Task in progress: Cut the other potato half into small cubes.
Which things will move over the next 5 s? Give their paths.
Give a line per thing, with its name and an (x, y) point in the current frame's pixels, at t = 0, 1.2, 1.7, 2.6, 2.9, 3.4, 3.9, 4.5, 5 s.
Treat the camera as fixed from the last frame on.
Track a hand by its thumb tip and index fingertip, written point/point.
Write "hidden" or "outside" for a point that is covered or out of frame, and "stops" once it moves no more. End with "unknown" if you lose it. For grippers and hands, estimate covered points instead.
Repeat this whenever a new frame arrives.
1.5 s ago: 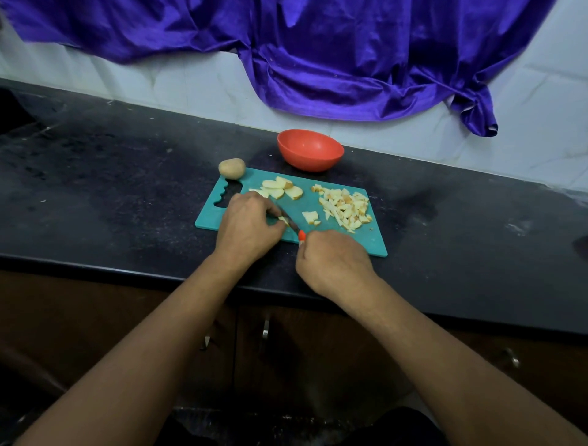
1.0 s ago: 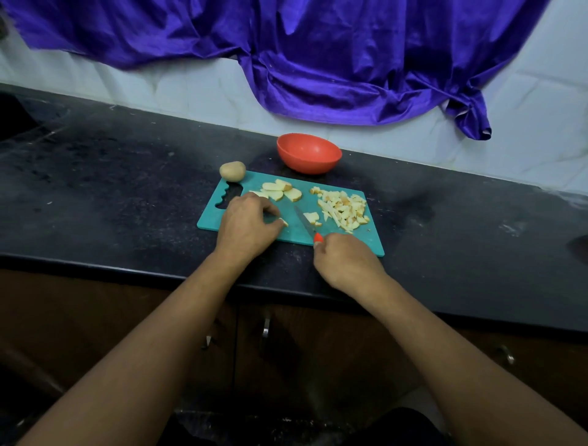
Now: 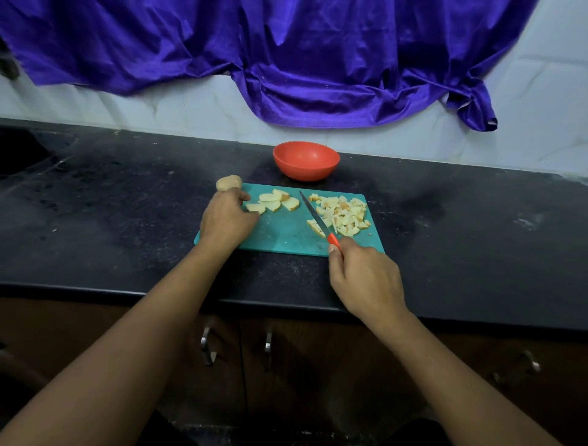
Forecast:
knife with orange handle: (324, 228) (313, 235) (291, 233) (291, 228) (290, 242) (286, 233) (289, 230) (284, 237) (278, 232)
potato slice: (255, 208) (280, 234) (280, 234) (279, 234) (279, 234) (277, 234) stops
left hand: (253, 211)/(246, 195) (279, 234)/(279, 229) (279, 233)/(274, 231) (276, 232)/(277, 230) (276, 230)/(276, 229) (274, 232)/(274, 230) stops
right hand: (330, 242)/(337, 250) (316, 243)/(326, 262) (291, 242)/(303, 251) (293, 235)/(304, 245) (288, 256)/(300, 264) (286, 243)/(298, 250) (288, 241)/(298, 250) (282, 249)/(294, 257) (279, 244)/(290, 250)

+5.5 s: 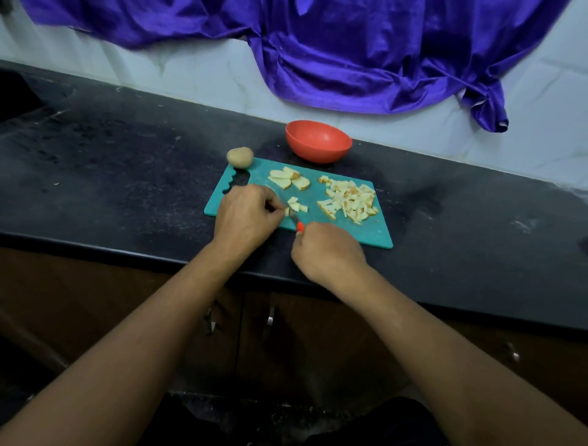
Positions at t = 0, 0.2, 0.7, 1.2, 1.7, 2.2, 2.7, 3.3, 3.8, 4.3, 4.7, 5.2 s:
knife with orange handle: (297, 222) (297, 204) (289, 220) (319, 202) (351, 191) (358, 190) (356, 190) (353, 190) stops
potato slice: (287, 211) (286, 211) (288, 210) (295, 207) (311, 207) hidden hidden hidden hidden hidden hidden hidden
stack of potato slices: (280, 178) (280, 178) (280, 178) (280, 178) (281, 179) (282, 179) (283, 180) (285, 184) (292, 190) (294, 192) (290, 200) (289, 202)
left hand: (283, 209)/(284, 208) (280, 210)/(282, 210) (278, 209)/(280, 213) (285, 208)/(286, 189) (312, 209)/(313, 201) (309, 175)/(321, 166) (282, 188)/(287, 175) (291, 190)/(281, 168) (296, 193)/(287, 185) (291, 198)/(293, 188) (290, 203)/(290, 194) (288, 202)/(289, 195)
right hand: (295, 235)/(304, 242) (296, 216)/(305, 227) (288, 236)/(299, 240) (320, 212)/(326, 239) (350, 208)/(346, 231) (356, 206)/(349, 229) (354, 207)/(347, 229) (352, 207)/(345, 229) stops

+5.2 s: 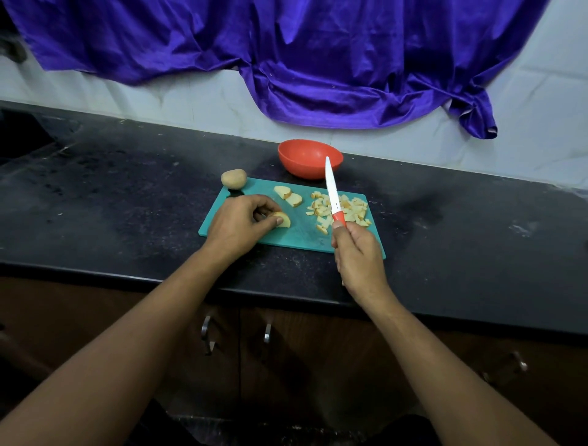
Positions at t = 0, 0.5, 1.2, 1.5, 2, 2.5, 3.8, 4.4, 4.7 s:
knife with orange handle: (335, 205) (306, 212) (294, 213) (286, 208) (297, 235) (289, 211) (278, 206) (291, 213) (278, 211)
right hand: (336, 221)/(330, 244) (310, 219)/(306, 202) (305, 222)/(295, 214) (297, 215)/(294, 216) (299, 242)/(295, 218) (298, 216)/(292, 207) (284, 226)/(284, 213) (297, 221)/(289, 208) (288, 220)/(282, 214)

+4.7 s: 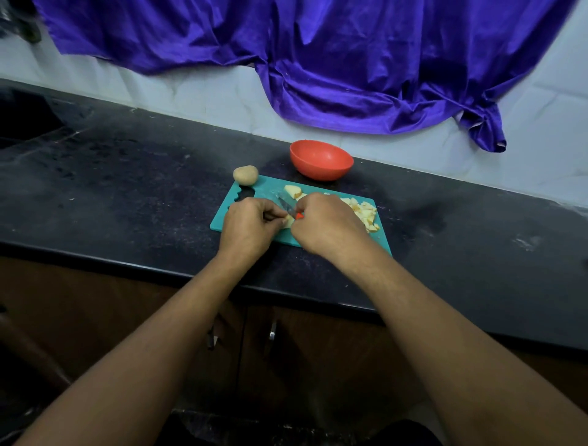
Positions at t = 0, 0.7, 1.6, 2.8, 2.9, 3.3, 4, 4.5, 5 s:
knife with orange handle: (292, 211) (302, 228) (335, 212) (338, 234) (336, 233) (319, 227) (323, 226) (323, 225) (311, 221)
stack of potato slices: (288, 221) (285, 221) (308, 231) (290, 223) (290, 223) (290, 223) (297, 223) stops
left hand: (284, 220)/(286, 215) (282, 215)/(284, 209) (311, 222)/(319, 216) (289, 225)/(291, 207) (288, 224)/(290, 208) (285, 222)/(291, 212) (296, 225)/(295, 209) stops
right hand: (302, 220)/(296, 213) (304, 234)/(299, 215) (341, 224)/(341, 207) (343, 239)/(341, 223) (342, 240)/(339, 223) (325, 232)/(319, 215) (329, 233)/(328, 215) (329, 230)/(325, 213) (319, 225)/(311, 210)

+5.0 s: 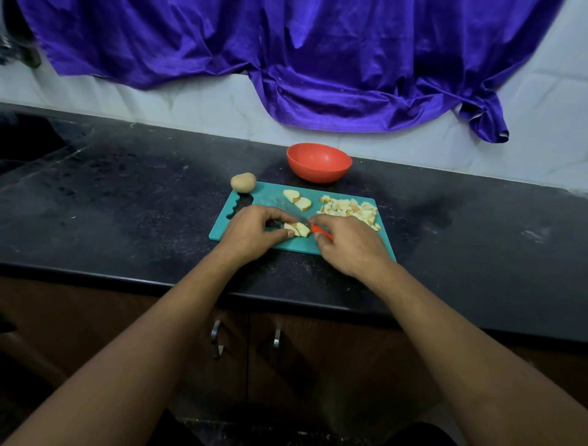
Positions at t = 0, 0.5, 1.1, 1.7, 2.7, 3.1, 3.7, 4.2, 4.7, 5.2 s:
knife with orange handle: (310, 225) (315, 227) (310, 231) (310, 222) (311, 223) (299, 227) (309, 224) (293, 228) (299, 240) (292, 231)
stack of potato slices: (296, 229) (301, 228) (300, 229) (300, 228) (295, 227) (293, 229) (292, 229) (289, 231) stops
left hand: (293, 231)/(296, 218) (303, 228)/(305, 220) (304, 227)/(303, 222) (303, 229)/(300, 224) (292, 227)/(291, 224) (288, 227)/(288, 226) (289, 225)/(287, 222) (284, 225)/(286, 225) (283, 223)/(284, 222) (279, 227)/(283, 225)
right hand: (317, 229)/(309, 214) (322, 231)/(314, 219) (313, 250)/(311, 225) (321, 228)/(311, 222) (320, 232)/(312, 214) (302, 239)/(301, 223) (315, 228)/(308, 215) (296, 238)/(294, 224) (302, 246)/(298, 227) (296, 239)/(292, 222)

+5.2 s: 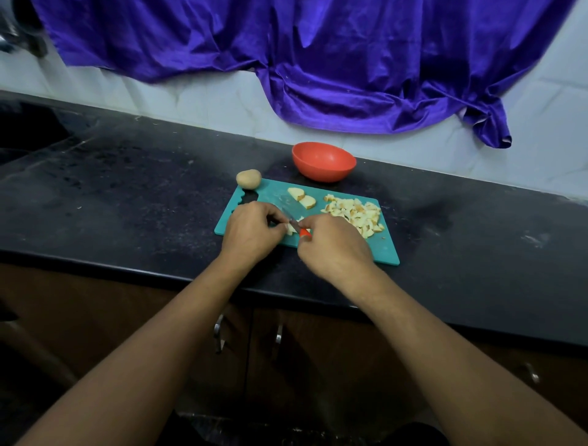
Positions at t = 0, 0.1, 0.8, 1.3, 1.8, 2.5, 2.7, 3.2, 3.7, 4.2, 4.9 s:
knife with orange handle: (298, 228) (297, 228) (315, 222) (319, 231) (336, 221) (339, 220) (337, 221) (338, 221) (338, 221) (337, 221) (318, 218)
stack of potato slices: (289, 229) (290, 230) (285, 229) (311, 217) (325, 214) (325, 214) (325, 214) (325, 214) (325, 214) (325, 214) hidden
pair of potato slices: (301, 198) (301, 198) (301, 198) (301, 198) (301, 198) (299, 210) (292, 222) (288, 221) (295, 223) (299, 222) (302, 224)
left hand: (285, 224)/(289, 222) (285, 224)/(289, 222) (269, 212)/(278, 204) (256, 213)/(269, 204) (274, 205)/(279, 198) (293, 209)/(305, 203) (285, 222)/(300, 210) (283, 211)/(289, 199) (288, 212)/(298, 210) (300, 225)/(302, 211) (302, 222)/(299, 215)
right hand: (302, 236)/(298, 219) (299, 236)/(296, 223) (321, 229)/(317, 214) (330, 236)/(321, 217) (343, 229)/(340, 208) (347, 228)/(344, 209) (345, 229)/(343, 209) (345, 229)/(344, 209) (345, 229)/(344, 209) (344, 229)/(343, 210) (330, 224)/(317, 211)

